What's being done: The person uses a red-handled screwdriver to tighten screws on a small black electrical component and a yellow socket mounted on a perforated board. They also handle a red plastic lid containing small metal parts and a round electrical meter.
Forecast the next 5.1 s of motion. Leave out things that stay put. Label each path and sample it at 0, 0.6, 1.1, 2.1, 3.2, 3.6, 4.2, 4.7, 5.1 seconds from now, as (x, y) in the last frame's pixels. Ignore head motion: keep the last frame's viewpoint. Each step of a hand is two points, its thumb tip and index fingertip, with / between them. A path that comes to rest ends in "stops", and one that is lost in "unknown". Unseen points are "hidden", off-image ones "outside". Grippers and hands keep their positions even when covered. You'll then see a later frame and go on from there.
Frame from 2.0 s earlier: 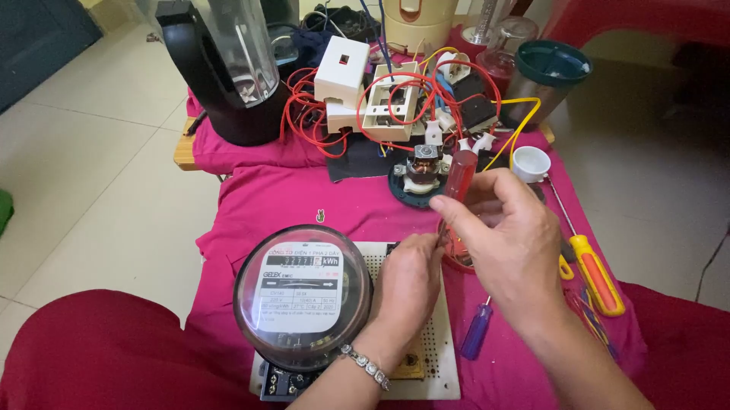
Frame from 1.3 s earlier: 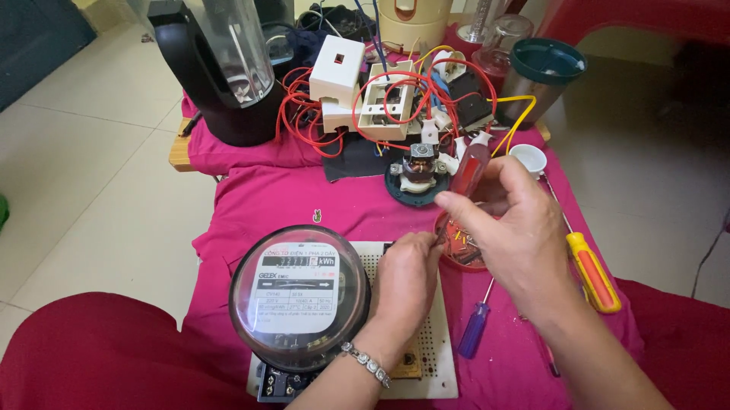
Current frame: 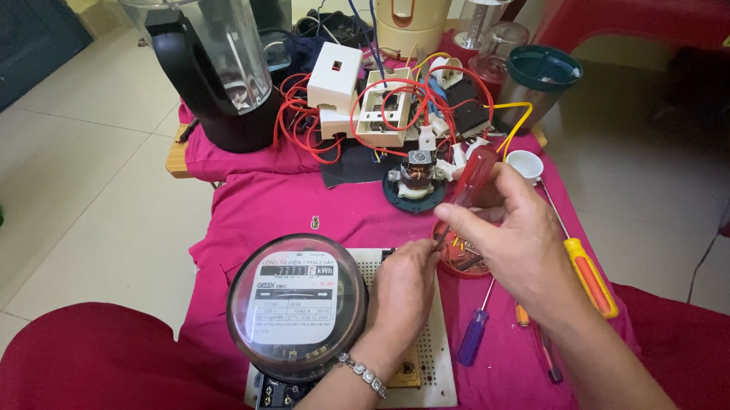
red-handled screwdriver: (467, 191) (457, 192) (457, 191) (457, 193) (444, 187) (455, 186) (462, 187) stops
left hand: (436, 259)/(437, 250) (442, 249)/(441, 237) (442, 248)/(439, 239) (448, 239)/(440, 235) (440, 236)/(439, 227) (456, 272)/(424, 241) (437, 278)/(448, 274) (439, 262)/(450, 255) (446, 267)/(446, 251)
right hand: (445, 216)/(457, 186) (449, 219)/(452, 167) (451, 216)/(464, 181) (451, 218)/(456, 178) (442, 212)/(441, 173) (452, 205)/(450, 166) (457, 200)/(450, 170) (466, 201)/(454, 168) (452, 201)/(447, 160)

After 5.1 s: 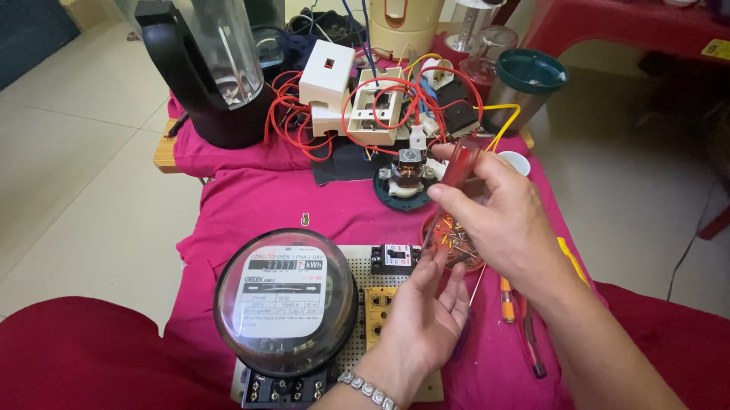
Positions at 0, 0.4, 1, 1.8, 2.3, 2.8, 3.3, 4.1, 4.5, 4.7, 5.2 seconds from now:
right hand: (439, 196)/(435, 156) (440, 190)/(444, 152) (444, 183)/(445, 146) (440, 194)/(437, 144) (439, 191)/(435, 124) (430, 188)/(427, 123) (420, 201)/(434, 146) (448, 201)/(428, 140) (422, 192)/(426, 159) (434, 190)/(428, 142) (437, 176)/(436, 152)

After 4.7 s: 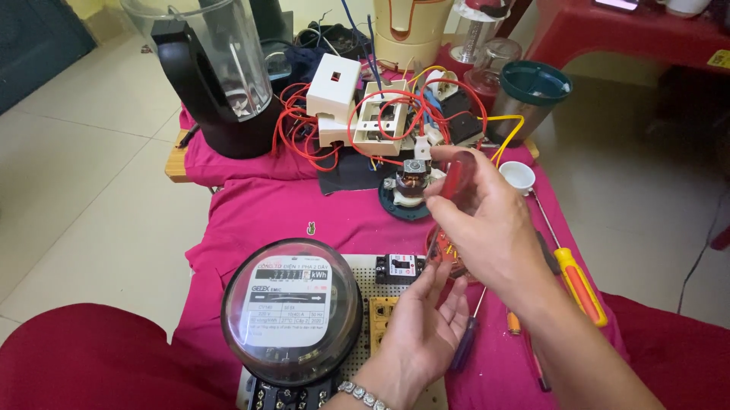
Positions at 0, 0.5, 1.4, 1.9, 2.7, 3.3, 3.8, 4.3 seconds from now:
red-handled screwdriver: (454, 188) (456, 182) (472, 199) (476, 203) (468, 201) (482, 209) (477, 210) (486, 214)
left hand: (429, 267)/(440, 259) (429, 268)/(440, 260) (440, 284)/(440, 266) (413, 263)/(442, 261) (425, 250)/(435, 259) (425, 256)/(437, 263) stops
right hand: (437, 204)/(431, 157) (440, 191)/(439, 167) (457, 219)/(454, 162) (475, 230)/(461, 172) (447, 223)/(441, 166) (455, 231)/(450, 194) (439, 241)/(439, 220) (458, 239)/(452, 205)

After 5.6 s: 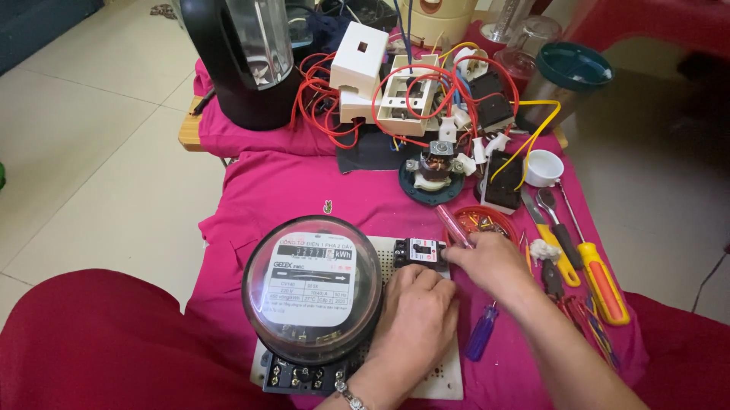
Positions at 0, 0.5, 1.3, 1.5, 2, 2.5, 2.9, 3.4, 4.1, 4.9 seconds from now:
red-handled screwdriver: (457, 231) (477, 223) (497, 226) (482, 238) (517, 238) (520, 219) (536, 220) (553, 223) (554, 227) (533, 227)
red plastic lid with small metal parts: (484, 228) (484, 228) (484, 228) (484, 228) (484, 228) (484, 241) (497, 235) (504, 221) (512, 217) (486, 241)
left hand: (452, 302)/(450, 297) (454, 305)/(452, 299) (455, 306)/(454, 300) (465, 298)/(454, 269) (463, 296)/(466, 286) stops
right hand: (450, 254)/(462, 261) (458, 242)/(465, 251) (484, 244)/(489, 256) (475, 259)/(478, 268) (507, 253)/(520, 257) (514, 236)/(530, 240) (533, 237)/(539, 247) (533, 236)/(532, 243) (536, 233)/(540, 235) (522, 246)/(523, 243)

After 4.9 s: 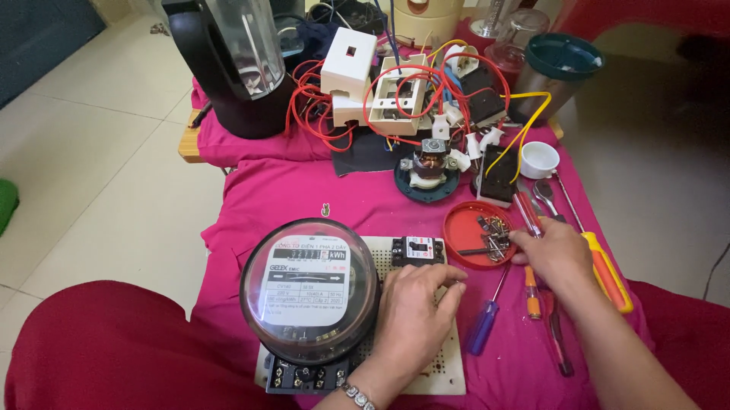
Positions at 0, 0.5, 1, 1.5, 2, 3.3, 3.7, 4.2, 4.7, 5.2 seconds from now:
red-handled screwdriver: (529, 218) (474, 235) (556, 210) (554, 215) (557, 214) (476, 208) (508, 190) (475, 234) (452, 229) (454, 234)
left hand: (459, 290)/(461, 282) (460, 290)/(462, 285) (460, 290)/(462, 282) (460, 289)/(462, 283) (458, 290)/(461, 279) (473, 299)/(461, 293) (460, 295)/(460, 286) (461, 314)/(473, 287) (407, 353)/(411, 337) (331, 373)/(342, 365)
right hand: (520, 237)/(521, 234) (482, 259)/(485, 245) (532, 213)/(530, 215) (540, 229)/(549, 222) (544, 238)/(536, 230) (472, 227)/(477, 214) (492, 197)/(490, 207) (465, 248)/(463, 254) (438, 245)/(441, 250) (443, 253)/(438, 246)

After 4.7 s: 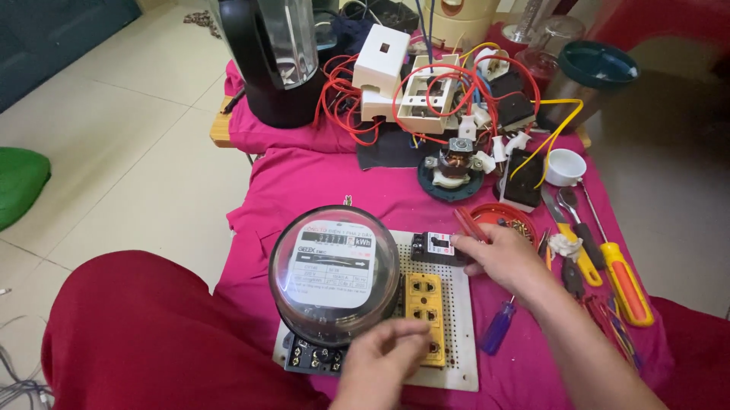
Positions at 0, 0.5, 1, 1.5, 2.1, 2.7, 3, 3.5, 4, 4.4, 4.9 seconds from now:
red-handled screwdriver: (473, 228) (474, 233) (471, 232) (459, 241) (453, 241) (447, 239) (448, 236) (480, 210) (531, 162) (504, 146) (491, 142)
left hand: (421, 345)/(426, 330) (344, 359)/(354, 353) (287, 354)/(277, 358) (323, 366)/(283, 359) (320, 373)/(283, 360) (347, 372)/(355, 361) (339, 371)/(354, 364) (389, 394)/(393, 383) (462, 294)/(452, 281) (461, 293)/(424, 268) (451, 281)/(408, 256)
right hand: (458, 242)/(459, 248) (463, 251)/(457, 244) (466, 253)/(459, 246) (459, 272)/(455, 261) (439, 272)/(448, 236) (445, 275)/(442, 234) (448, 274)/(449, 254) (480, 222)/(473, 225) (534, 155)/(513, 162) (501, 148)/(491, 148) (483, 147)/(474, 142)

